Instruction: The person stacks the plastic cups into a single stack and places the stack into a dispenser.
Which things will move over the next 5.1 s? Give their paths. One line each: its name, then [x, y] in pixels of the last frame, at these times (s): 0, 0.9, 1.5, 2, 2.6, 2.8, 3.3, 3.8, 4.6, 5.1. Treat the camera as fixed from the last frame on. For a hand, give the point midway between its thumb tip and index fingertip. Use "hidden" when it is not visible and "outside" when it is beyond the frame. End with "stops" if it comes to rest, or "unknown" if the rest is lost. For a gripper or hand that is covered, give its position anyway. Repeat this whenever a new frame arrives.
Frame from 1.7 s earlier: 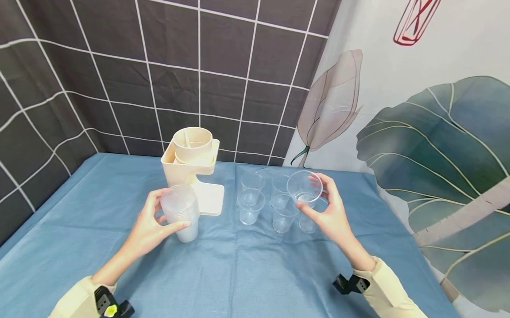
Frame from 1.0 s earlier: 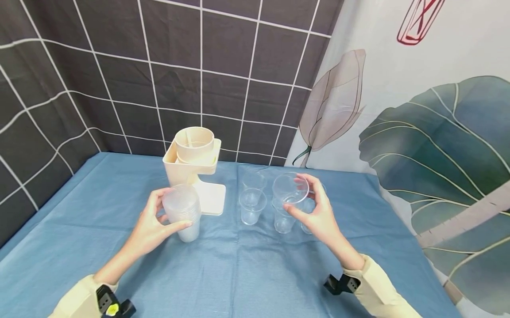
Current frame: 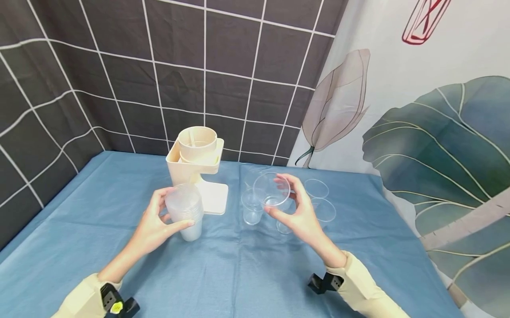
clear plastic cup: [271, 193] [253, 196] [241, 195] [230, 192] [222, 189] [218, 187] [208, 183] [197, 181] [191, 184] [189, 186]
right hand: [274, 192] [256, 195] [243, 195] [232, 192] [225, 188] [221, 185] [212, 181] [200, 180] [195, 181] [194, 183]

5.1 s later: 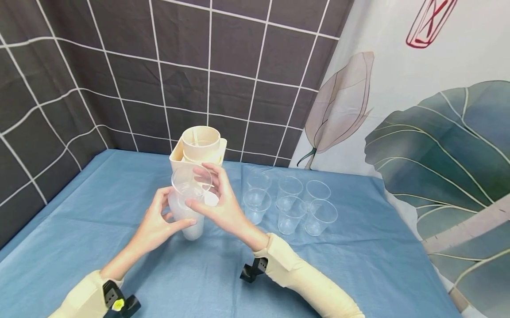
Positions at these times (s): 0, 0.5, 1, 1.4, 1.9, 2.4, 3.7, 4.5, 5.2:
clear plastic cup: [192, 185] [188, 191] [187, 194] [186, 196] stops
right hand: [197, 182] [193, 187] [192, 189] [191, 190] [190, 192] [191, 191] [208, 189] [246, 185] [276, 183]

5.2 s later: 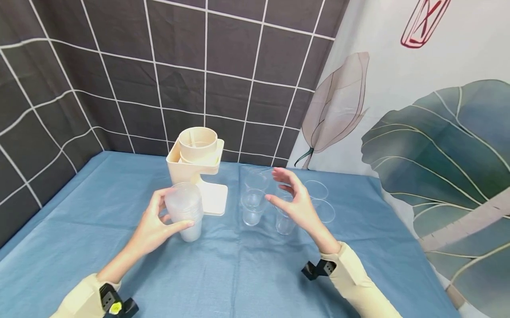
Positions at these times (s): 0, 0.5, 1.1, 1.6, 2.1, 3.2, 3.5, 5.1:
right hand: [273, 183] [292, 185] [318, 188] [327, 192] [331, 199] [326, 212] stops

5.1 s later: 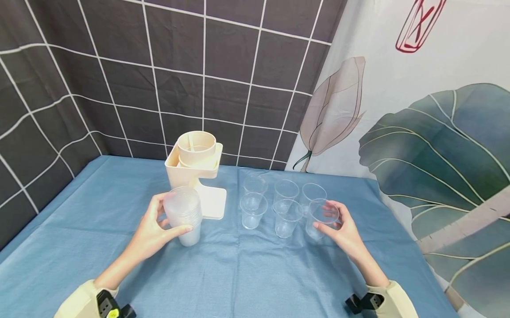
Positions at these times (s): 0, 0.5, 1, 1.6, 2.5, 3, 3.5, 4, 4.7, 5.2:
clear plastic cup: [321, 217] [323, 208] [316, 202] [313, 199] [306, 192] [290, 190] [278, 189] [266, 185] [249, 182] [237, 179]
right hand: [325, 213] [327, 205] [319, 199] [316, 194] [308, 187] [292, 185] [279, 186] [267, 182] [254, 179] [241, 176]

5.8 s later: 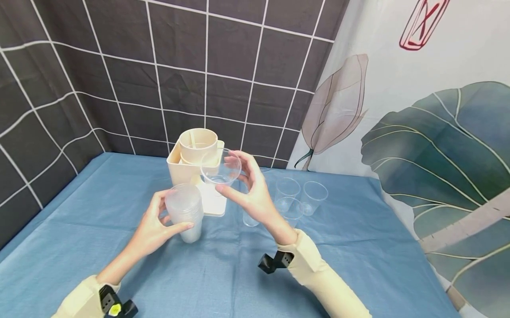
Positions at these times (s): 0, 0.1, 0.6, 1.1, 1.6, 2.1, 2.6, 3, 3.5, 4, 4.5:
clear plastic cup: [221, 170] [218, 170] [208, 171] [197, 174] [190, 178] [186, 181] [183, 185] [183, 186] [183, 190] [183, 194] [184, 196]
right hand: [227, 169] [225, 169] [216, 169] [205, 172] [197, 175] [194, 177] [191, 181] [191, 182] [190, 185] [191, 190] [190, 192]

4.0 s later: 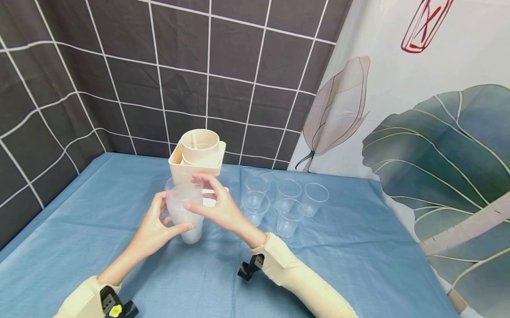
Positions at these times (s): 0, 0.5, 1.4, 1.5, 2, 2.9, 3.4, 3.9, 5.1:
right hand: [192, 191] [192, 193] [193, 193] [193, 194] [193, 195] [205, 198] [222, 198] [246, 191] [296, 189]

